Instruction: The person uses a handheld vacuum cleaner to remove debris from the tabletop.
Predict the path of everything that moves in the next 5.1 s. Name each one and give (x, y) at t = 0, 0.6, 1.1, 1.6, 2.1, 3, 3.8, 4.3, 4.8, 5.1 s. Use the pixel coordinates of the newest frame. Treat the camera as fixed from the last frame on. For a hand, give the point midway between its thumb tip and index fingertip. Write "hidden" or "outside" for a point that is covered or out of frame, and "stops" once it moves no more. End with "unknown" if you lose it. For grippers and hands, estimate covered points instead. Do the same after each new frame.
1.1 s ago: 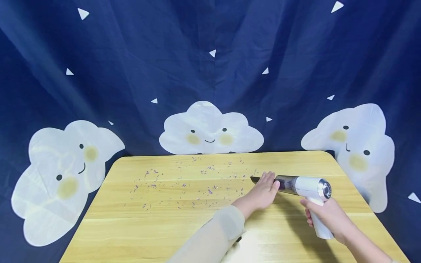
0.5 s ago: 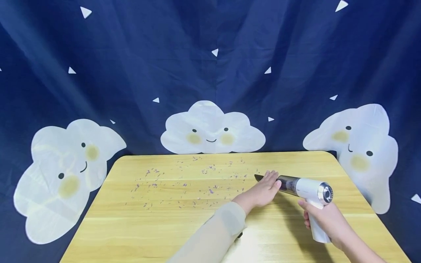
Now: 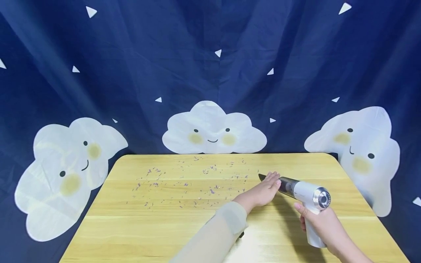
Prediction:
white handheld vacuum cleaner: (299, 190) (295, 190) (285, 183) (279, 179) (275, 175) (277, 172) (277, 170) stops
left hand: (280, 178) (277, 175) (270, 169) (266, 165) (262, 161) (260, 160) (259, 159) (256, 160) stops
right hand: (297, 208) (292, 206) (279, 198) (272, 194) (267, 188) (272, 184) stops

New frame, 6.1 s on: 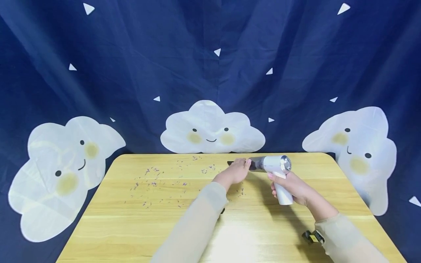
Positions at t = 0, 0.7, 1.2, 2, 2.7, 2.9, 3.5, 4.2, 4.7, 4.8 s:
white handheld vacuum cleaner: (268, 164) (269, 157) (272, 157) (275, 156) (277, 156) (278, 155) (280, 157) stops
left hand: (248, 159) (252, 158) (254, 160) (258, 159) (262, 158) (263, 159) (264, 164) (260, 169) stops
right hand: (269, 178) (272, 171) (277, 171) (280, 169) (284, 168) (285, 168) (289, 169) stops

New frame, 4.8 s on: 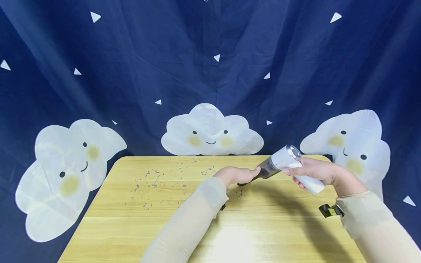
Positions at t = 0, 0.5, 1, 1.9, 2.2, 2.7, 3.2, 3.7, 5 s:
left hand: (258, 173) (261, 176) (262, 178) (259, 181) (258, 183) (259, 184) (260, 179) (255, 177) (254, 170)
right hand: (285, 172) (289, 175) (293, 177) (291, 180) (290, 180) (291, 181) (291, 178) (284, 177) (278, 172)

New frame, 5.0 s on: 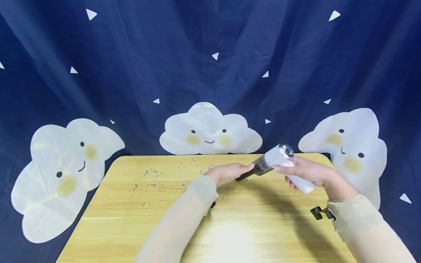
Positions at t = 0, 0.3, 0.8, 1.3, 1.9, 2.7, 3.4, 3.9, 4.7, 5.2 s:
white handheld vacuum cleaner: (270, 159) (268, 157) (266, 157) (262, 156) (262, 158) (263, 159) (264, 163) (265, 164) (266, 165) (262, 163)
left hand: (253, 169) (253, 166) (249, 167) (243, 168) (242, 169) (243, 174) (244, 179) (244, 184) (244, 184) (242, 181)
right hand: (276, 170) (275, 168) (271, 168) (268, 167) (269, 169) (270, 172) (273, 176) (276, 179) (277, 180) (272, 178)

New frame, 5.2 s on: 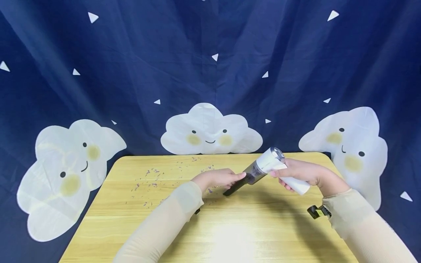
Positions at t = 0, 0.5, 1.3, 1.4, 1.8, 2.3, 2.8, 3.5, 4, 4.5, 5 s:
white handheld vacuum cleaner: (262, 163) (260, 156) (256, 151) (254, 150) (251, 151) (251, 152) (250, 154) (253, 158) (254, 161) stops
left hand: (242, 180) (242, 171) (240, 158) (238, 155) (236, 155) (234, 158) (234, 162) (237, 168) (235, 173) (234, 174) unknown
right hand: (272, 177) (268, 168) (261, 164) (258, 164) (254, 164) (254, 166) (255, 167) (259, 170) (260, 176) stops

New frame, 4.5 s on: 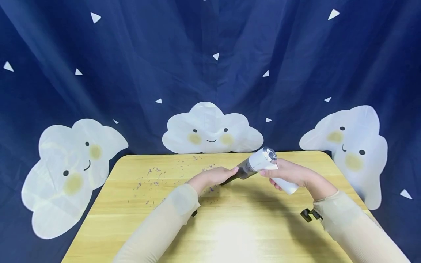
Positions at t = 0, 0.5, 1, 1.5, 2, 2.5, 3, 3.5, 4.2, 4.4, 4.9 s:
white handheld vacuum cleaner: (255, 161) (252, 162) (251, 163) (249, 163) (247, 164) (246, 163) (251, 163) (254, 166) (255, 170) stops
right hand: (261, 175) (259, 176) (258, 177) (256, 178) (254, 176) (252, 176) (258, 176) (262, 179) (264, 184) stops

